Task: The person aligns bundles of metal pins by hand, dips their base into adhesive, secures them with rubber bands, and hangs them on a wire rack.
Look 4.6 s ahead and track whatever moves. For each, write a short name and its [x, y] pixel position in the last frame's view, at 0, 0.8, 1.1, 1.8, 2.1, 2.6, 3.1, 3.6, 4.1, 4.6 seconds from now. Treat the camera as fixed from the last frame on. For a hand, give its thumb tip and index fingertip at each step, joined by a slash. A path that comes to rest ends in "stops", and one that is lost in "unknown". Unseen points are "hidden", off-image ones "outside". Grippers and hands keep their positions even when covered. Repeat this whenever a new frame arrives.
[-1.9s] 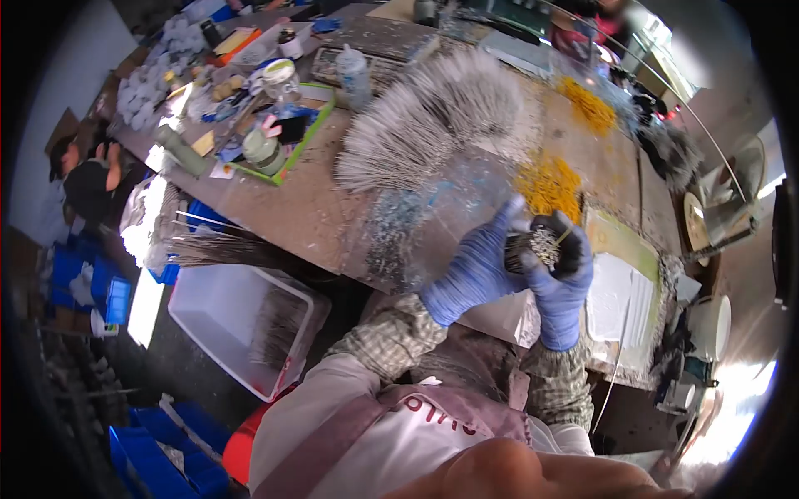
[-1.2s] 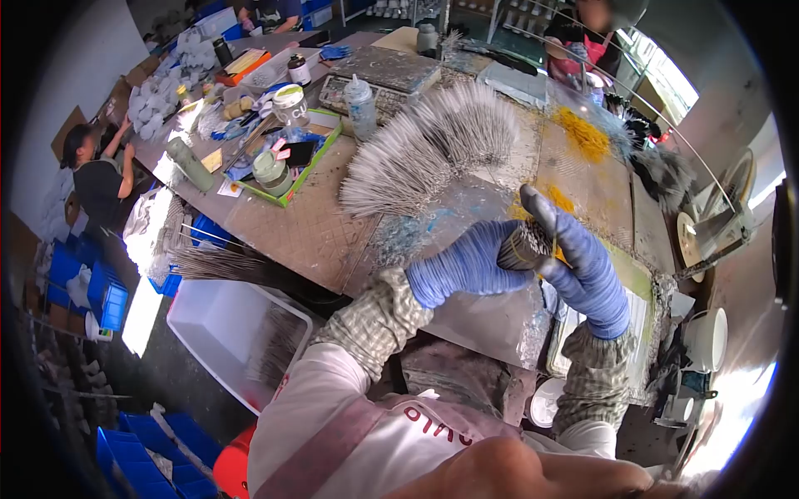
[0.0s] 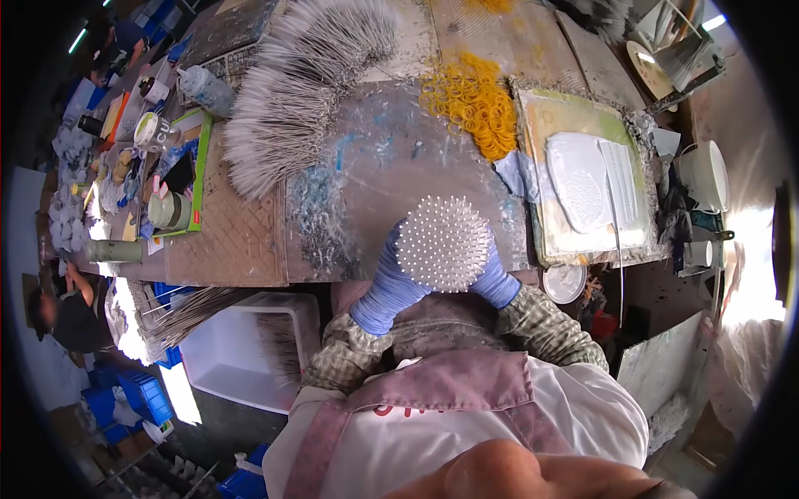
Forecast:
rubber-banded bundle of metal pins: [442, 243] [437, 251] [440, 247] [258, 46] [282, 2] outside outside outside outside [654, 28]
left hand: [450, 261]/[447, 226] [443, 262]/[450, 233] [441, 261]/[441, 231] [273, 2]/outside outside outside outside outside [629, 7]/outside [673, 65]/outside
right hand: [438, 248]/[437, 234] [441, 251]/[440, 233] [439, 252]/[437, 232] outside outside outside outside [420, 194]/[412, 160] [458, 265]/[453, 256] [461, 261]/[458, 249]

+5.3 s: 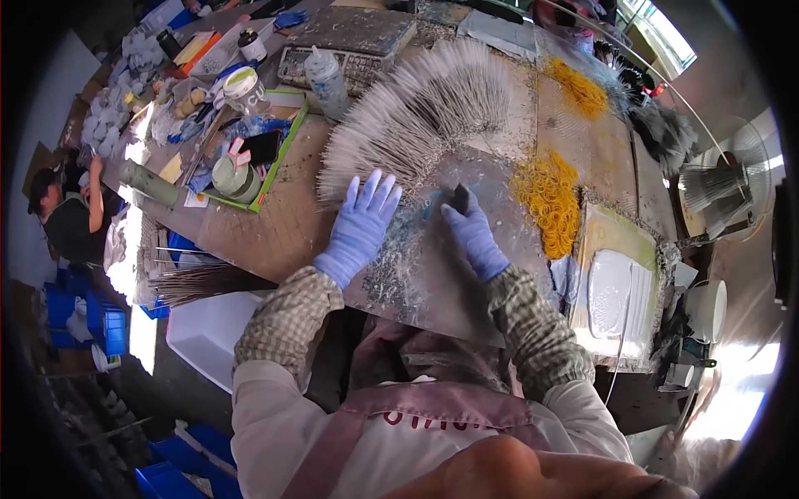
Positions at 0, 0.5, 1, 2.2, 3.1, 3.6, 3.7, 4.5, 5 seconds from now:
loose bundle of metal pins: hidden [359, 187] [355, 179] [345, 250] [513, 283] [502, 286] [506, 284] [501, 282] [483, 309]
left hand: [384, 216]/[395, 186] [371, 185]/[383, 163] [363, 182]/[382, 157] [373, 251]/[378, 241] [525, 303]/[535, 246] [526, 307]/[521, 236] [521, 310]/[511, 244] [523, 309]/[497, 240] [473, 325]/[476, 276]
right hand: [440, 207]/[454, 186] [399, 155]/[412, 121] [405, 157]/[414, 131] [404, 166]/[419, 126] [467, 315]/[492, 267] [480, 329]/[498, 223] [542, 393]/[637, 221] [455, 317]/[481, 262] [477, 329]/[493, 284]

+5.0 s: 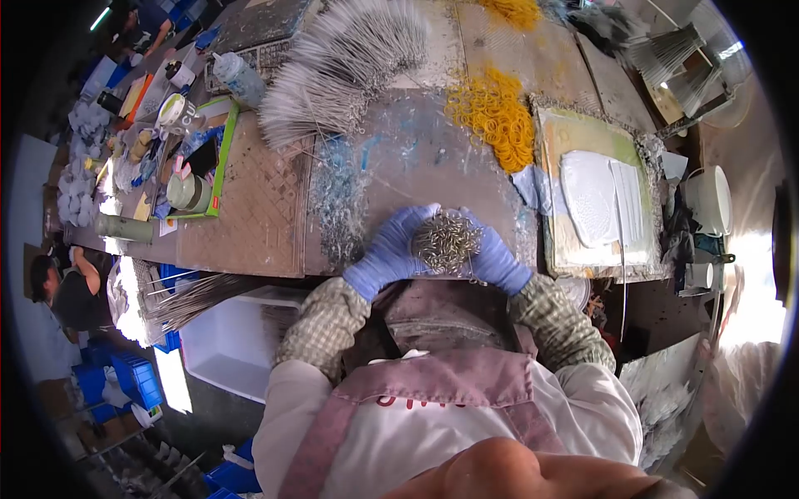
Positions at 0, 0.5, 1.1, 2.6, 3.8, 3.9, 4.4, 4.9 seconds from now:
loose bundle of metal pins: [446, 242] [461, 247] [444, 267] [449, 273] [467, 257] [464, 241] [453, 272] [441, 267]
left hand: [439, 261]/[431, 210] [452, 297]/[439, 237] [448, 322]/[438, 285] [451, 331]/[453, 298] [491, 290]/[468, 202] [454, 280]/[449, 209] [459, 329]/[445, 289] [450, 325]/[445, 294]
right hand: [447, 265]/[445, 212] [450, 287]/[456, 239] [447, 319]/[454, 281] [459, 330]/[469, 280] [448, 275]/[453, 218] [454, 273]/[453, 227] [461, 315]/[452, 275] [446, 319]/[456, 288]

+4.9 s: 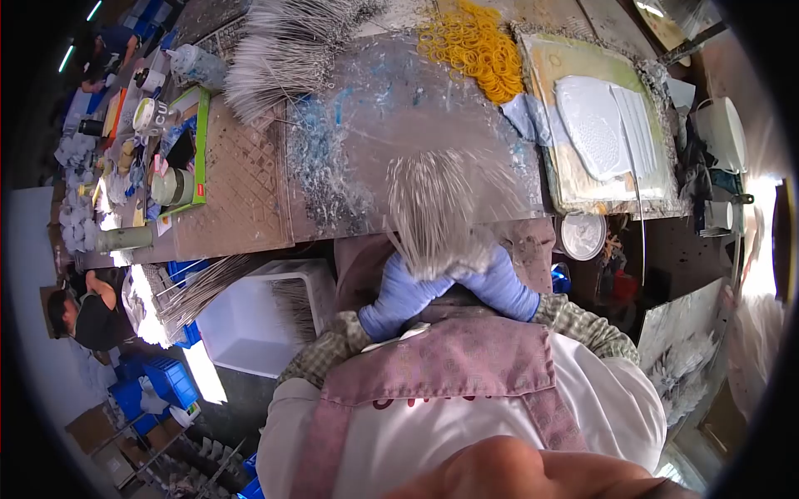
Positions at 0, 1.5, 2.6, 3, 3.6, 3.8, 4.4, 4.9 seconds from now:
loose bundle of metal pins: [433, 215] [443, 223] [431, 201] [449, 192] [438, 209] [439, 216] [415, 199] [442, 174]
left hand: [449, 277]/[441, 243] [458, 284]/[442, 240] [476, 236]/[436, 151] [443, 225]/[425, 164] [446, 267]/[444, 241] [449, 272]/[449, 246] [455, 243]/[422, 165] [450, 222]/[432, 171]
right hand: [444, 271]/[454, 236] [450, 279]/[456, 224] [440, 257]/[433, 164] [444, 231]/[439, 174] [448, 265]/[457, 227] [448, 265]/[451, 234] [439, 269]/[436, 180] [435, 232]/[435, 166]

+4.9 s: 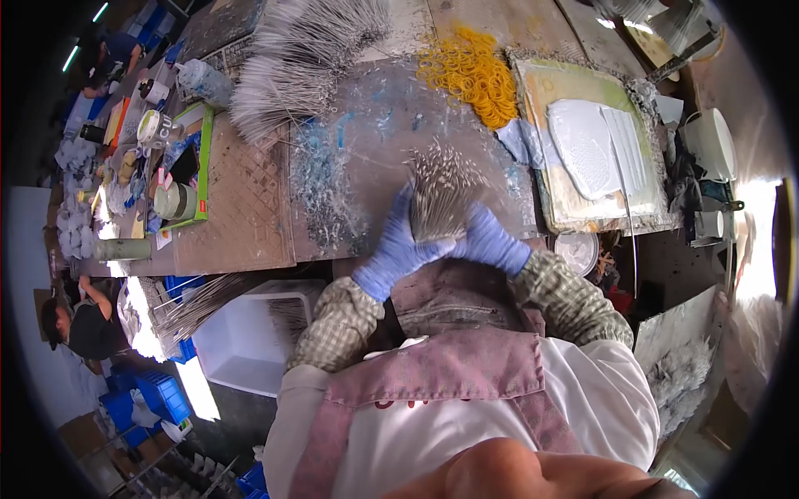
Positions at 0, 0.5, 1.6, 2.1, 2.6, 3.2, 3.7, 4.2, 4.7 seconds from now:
loose bundle of metal pins: [441, 197] [437, 235] [448, 212] [451, 211] [452, 242] [436, 251] [423, 213] [445, 195] [441, 235]
left hand: [448, 243]/[431, 195] [450, 285]/[441, 258] [448, 237]/[434, 178] [451, 252]/[434, 189] [454, 302]/[442, 259] [453, 310]/[458, 272] [469, 234]/[424, 169] [453, 252]/[434, 199] [450, 291]/[440, 262]
right hand: [434, 253]/[434, 190] [449, 283]/[446, 255] [437, 242]/[436, 184] [436, 247]/[427, 209] [455, 286]/[452, 246] [444, 301]/[431, 263] [433, 261]/[439, 186] [440, 261]/[435, 202] [448, 291]/[448, 247]

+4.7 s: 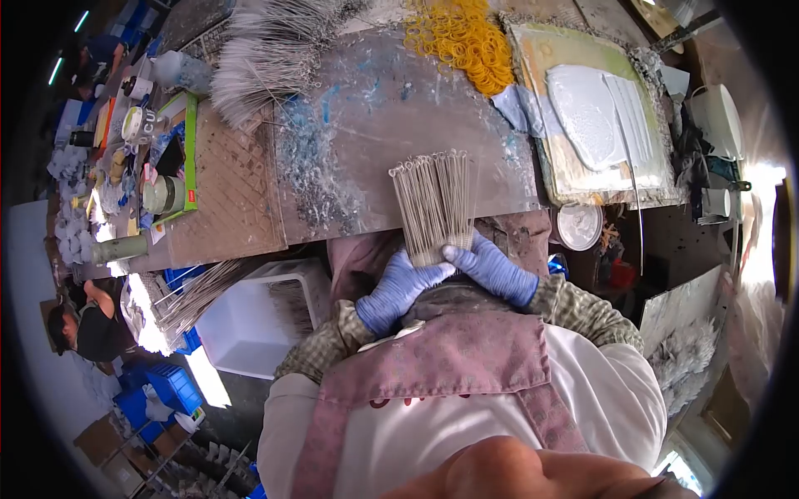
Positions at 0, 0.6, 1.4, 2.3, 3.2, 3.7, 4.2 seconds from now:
loose bundle of metal pins: [436, 210] [413, 244] [431, 179] [432, 166] [395, 149] [396, 134] [428, 139]
left hand: [448, 269]/[436, 237] [417, 257]/[429, 195] [451, 255]/[429, 192] [453, 237]/[428, 176] [403, 135]/[375, 81] [415, 151]/[399, 105] [460, 157]/[412, 97]
right hand: [443, 271]/[444, 223] [441, 298]/[414, 256] [436, 249]/[431, 188] [435, 242]/[434, 173] [424, 197]/[415, 131] [406, 193]/[420, 124] [417, 190]/[417, 127]

